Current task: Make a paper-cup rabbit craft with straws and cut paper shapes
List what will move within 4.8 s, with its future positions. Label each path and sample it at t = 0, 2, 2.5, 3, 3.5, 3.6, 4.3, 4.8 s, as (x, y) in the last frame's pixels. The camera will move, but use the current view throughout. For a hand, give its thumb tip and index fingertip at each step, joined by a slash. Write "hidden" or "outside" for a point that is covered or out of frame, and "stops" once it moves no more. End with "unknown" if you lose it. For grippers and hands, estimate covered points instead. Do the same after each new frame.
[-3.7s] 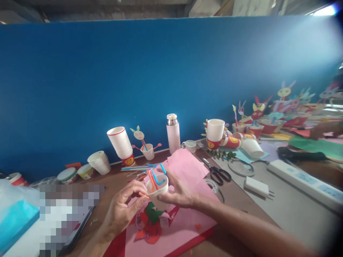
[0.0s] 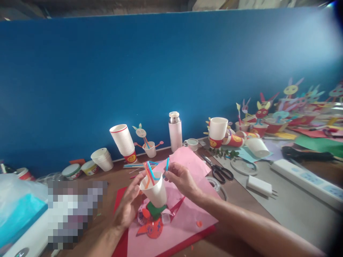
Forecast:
white paper cup with colored straws: (155, 190) (131, 177) (131, 177) (128, 177) (129, 177) (129, 177) stops
orange paper rabbit head: (153, 228) (153, 228) (153, 228) (153, 228) (153, 228) (153, 228) (152, 228) (156, 183)
left hand: (139, 184)/(147, 171) (130, 181)/(126, 167) (128, 180)/(126, 168) (126, 179)/(121, 166) (126, 179)/(121, 167) (127, 180)/(122, 166) stops
right hand: (166, 173)/(167, 174) (168, 194)/(166, 194) (167, 190)/(164, 193) (169, 178)/(165, 174) (156, 206)/(153, 203) (153, 216)/(152, 212) (151, 249)/(149, 216) (160, 179)/(163, 182)

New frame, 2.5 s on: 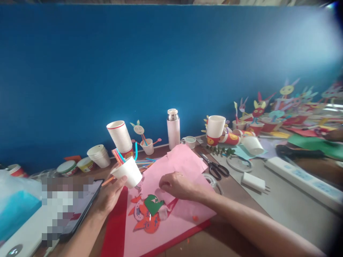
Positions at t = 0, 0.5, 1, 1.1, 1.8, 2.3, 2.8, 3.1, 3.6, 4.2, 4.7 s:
white paper cup with colored straws: (129, 173) (125, 173) (126, 173) (127, 173) (130, 175) (129, 175) (123, 173) (123, 175) stops
orange paper rabbit head: (150, 223) (150, 223) (150, 223) (150, 223) (150, 223) (155, 179) (163, 178) (163, 179) (162, 180) (158, 177) (154, 178)
right hand: (165, 186)/(161, 189) (167, 175)/(163, 171) (154, 202)/(151, 199) (151, 212)/(150, 208) (149, 243)/(146, 212) (159, 176)/(161, 178) (166, 177)/(166, 175) (168, 180)/(167, 177) (168, 182)/(166, 176) (162, 179)/(160, 178) (159, 178)/(159, 181)

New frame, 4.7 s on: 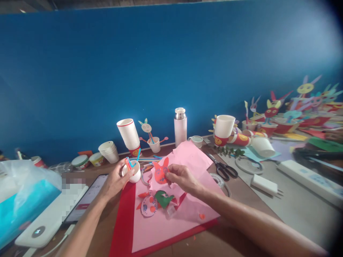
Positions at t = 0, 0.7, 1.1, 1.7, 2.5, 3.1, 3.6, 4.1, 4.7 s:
orange paper rabbit head: (161, 174) (161, 175) (162, 171) (160, 183) (155, 175) (154, 174) (156, 177) stops
left hand: (133, 170)/(129, 159) (126, 164)/(121, 153) (148, 172)/(151, 173) (158, 179)/(162, 182) (153, 174)/(159, 177) (152, 174)/(156, 179) (154, 177)/(156, 187) (156, 178)/(158, 187) (159, 180)/(161, 188)
right hand: (166, 175)/(166, 178) (166, 174)/(167, 179) (168, 171)/(168, 175) (170, 178)/(163, 179) (165, 181)/(163, 177) (163, 180)/(164, 181) (166, 178)/(168, 182) (167, 176)/(167, 175) (165, 183)/(165, 186)

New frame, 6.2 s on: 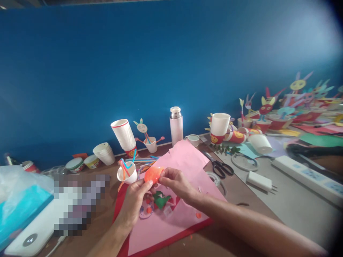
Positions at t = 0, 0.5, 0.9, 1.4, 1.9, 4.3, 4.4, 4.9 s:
orange paper rabbit head: (153, 176) (150, 181) (150, 185) (150, 188) (152, 190) (155, 202) (155, 203) (151, 199)
left hand: (153, 180)/(158, 183) (150, 182)/(154, 185) (152, 186)/(157, 183) (152, 185)/(155, 188) (152, 186)/(153, 194) (152, 189)/(152, 189) stops
right hand: (160, 180)/(162, 181) (159, 182)/(160, 183) (160, 184)/(160, 184) (159, 185)/(159, 185) (160, 185)/(161, 186) (160, 188)/(159, 190) stops

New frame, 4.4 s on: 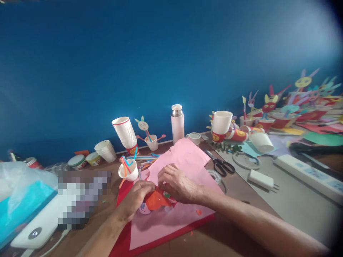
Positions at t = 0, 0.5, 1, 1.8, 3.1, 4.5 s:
orange paper rabbit head: (156, 199) (152, 196) (154, 191) (157, 192) (156, 190) (156, 185)
left hand: (153, 186)/(154, 187) (152, 184)/(152, 185) (149, 180)/(150, 179) (157, 183)/(157, 193) (156, 180)/(156, 189) unknown
right hand: (162, 185)/(160, 188) (163, 185)/(162, 188) (165, 178)/(162, 178) (164, 182)/(160, 181) (163, 175)/(161, 181) (161, 181)/(162, 183)

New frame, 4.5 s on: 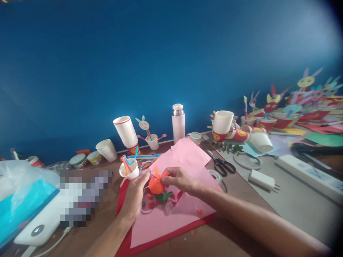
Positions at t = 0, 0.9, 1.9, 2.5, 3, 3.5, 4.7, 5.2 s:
orange paper rabbit head: (156, 184) (157, 177) (161, 178) (162, 179) (159, 183) (158, 184) (159, 183) (158, 181)
right hand: (162, 180)/(163, 182) (169, 167)/(167, 167) (161, 177)/(162, 178) (166, 176)/(164, 180) (164, 183)/(163, 186) (165, 185)/(163, 188) (163, 182)/(164, 185) (166, 179)/(164, 182)

